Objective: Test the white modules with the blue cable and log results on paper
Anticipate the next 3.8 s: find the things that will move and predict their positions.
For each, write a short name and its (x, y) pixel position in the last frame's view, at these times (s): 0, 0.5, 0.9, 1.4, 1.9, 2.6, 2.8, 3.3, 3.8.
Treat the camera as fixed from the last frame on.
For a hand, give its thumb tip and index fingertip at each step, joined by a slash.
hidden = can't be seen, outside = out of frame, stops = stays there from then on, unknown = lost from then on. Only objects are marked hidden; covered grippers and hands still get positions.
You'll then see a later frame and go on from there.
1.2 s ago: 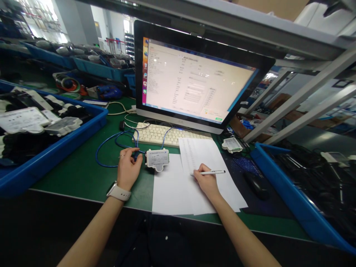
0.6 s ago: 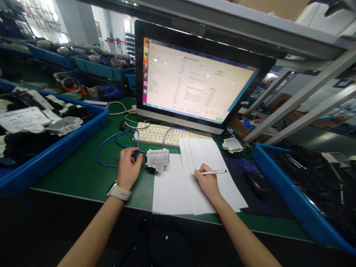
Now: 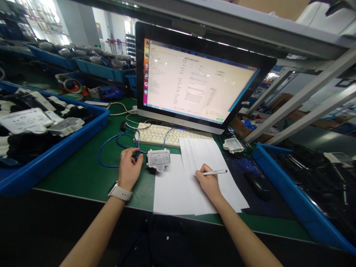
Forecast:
white pen: (212, 173) (215, 173) (215, 191) (211, 198) (211, 198) (211, 199) (210, 199) (224, 197) (218, 173)
left hand: (140, 155)/(140, 151) (140, 154)/(139, 150) (140, 154)/(139, 150) (139, 154)/(139, 150) (139, 154)/(139, 150) (190, 204)/(194, 193) (192, 203)/(196, 197) (191, 206)/(196, 198) (190, 208)/(197, 199)
right hand: (198, 172)/(203, 177) (204, 164)/(201, 165) (204, 189)/(203, 175) (203, 198)/(199, 183) (202, 197)/(199, 184) (201, 195)/(199, 184) (201, 194)/(198, 184) (211, 186)/(207, 175) (201, 171)/(203, 174)

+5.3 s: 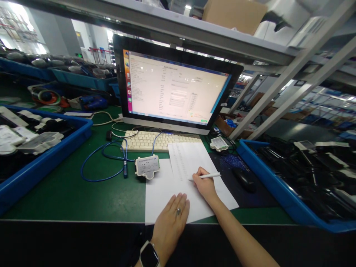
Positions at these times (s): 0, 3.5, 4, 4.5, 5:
white pen: (206, 176) (217, 171) stops
white module with clear cover: hidden hidden (321, 193) (251, 170) (147, 179)
right hand: (195, 175)/(199, 180) (292, 190)/(286, 180) (315, 194)/(319, 194) (267, 159)/(256, 166) (155, 161)/(150, 164)

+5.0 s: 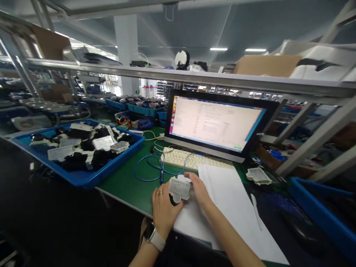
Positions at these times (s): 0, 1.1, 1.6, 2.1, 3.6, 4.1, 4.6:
left hand: (176, 199)/(170, 184) (182, 202)/(172, 188) (183, 201)/(173, 188) (181, 199)/(172, 187) unknown
right hand: (188, 173)/(183, 177) (181, 189)/(183, 182) stops

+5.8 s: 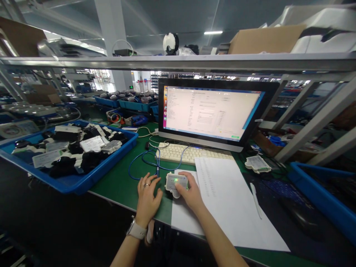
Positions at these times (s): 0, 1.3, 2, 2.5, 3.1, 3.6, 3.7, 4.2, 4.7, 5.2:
blue cable: (141, 155) (150, 135) (149, 137) (141, 151) stops
black computer mouse: (300, 217) (300, 217) (300, 217) (306, 214) (294, 213) (295, 213) (293, 212) (301, 213) (297, 213) (297, 214)
left hand: (157, 189)/(161, 179) (172, 172)/(169, 165) (171, 179)/(170, 172) (169, 184)/(172, 178) stops
right hand: (178, 184)/(178, 176) (185, 178)/(178, 175) (190, 179)/(183, 173) (295, 208)/(294, 199) (288, 212)/(284, 199) (289, 211)/(285, 200) (289, 211)/(286, 200) (296, 213)/(293, 201) (293, 213)/(290, 202) (293, 213)/(289, 202)

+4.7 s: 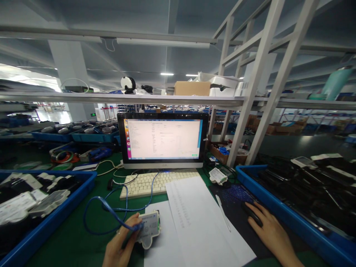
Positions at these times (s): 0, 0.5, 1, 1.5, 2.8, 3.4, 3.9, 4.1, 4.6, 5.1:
white pen: (222, 212) (222, 212) (222, 212) (222, 210) (204, 218) (205, 221) (206, 221) (206, 221) (206, 220) (207, 217)
blue cable: (97, 197) (97, 197) (96, 198) (99, 196) (89, 187) stops
left hand: (138, 234)/(140, 223) (137, 233)/(140, 223) (136, 233)/(140, 223) (137, 232)/(141, 222) (125, 218)/(121, 214) stops
right hand: (250, 215)/(246, 205) (250, 215)/(246, 204) (250, 215)/(247, 203) (224, 212)/(233, 222) (188, 221)/(194, 227) (188, 226)/(195, 232) (190, 225)/(197, 232) (189, 225)/(196, 232) (190, 224)/(197, 231) (192, 219)/(199, 227)

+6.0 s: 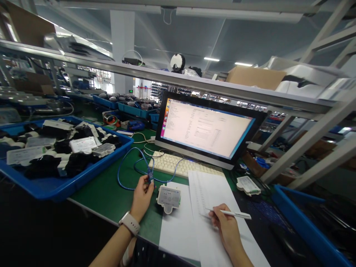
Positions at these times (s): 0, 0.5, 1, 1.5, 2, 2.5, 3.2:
right hand: (213, 206)/(216, 213) (212, 208)/(215, 212) (214, 212)/(217, 220) (212, 215)/(216, 223) (212, 215)/(217, 224) (215, 216)/(218, 224) (216, 216)/(220, 224)

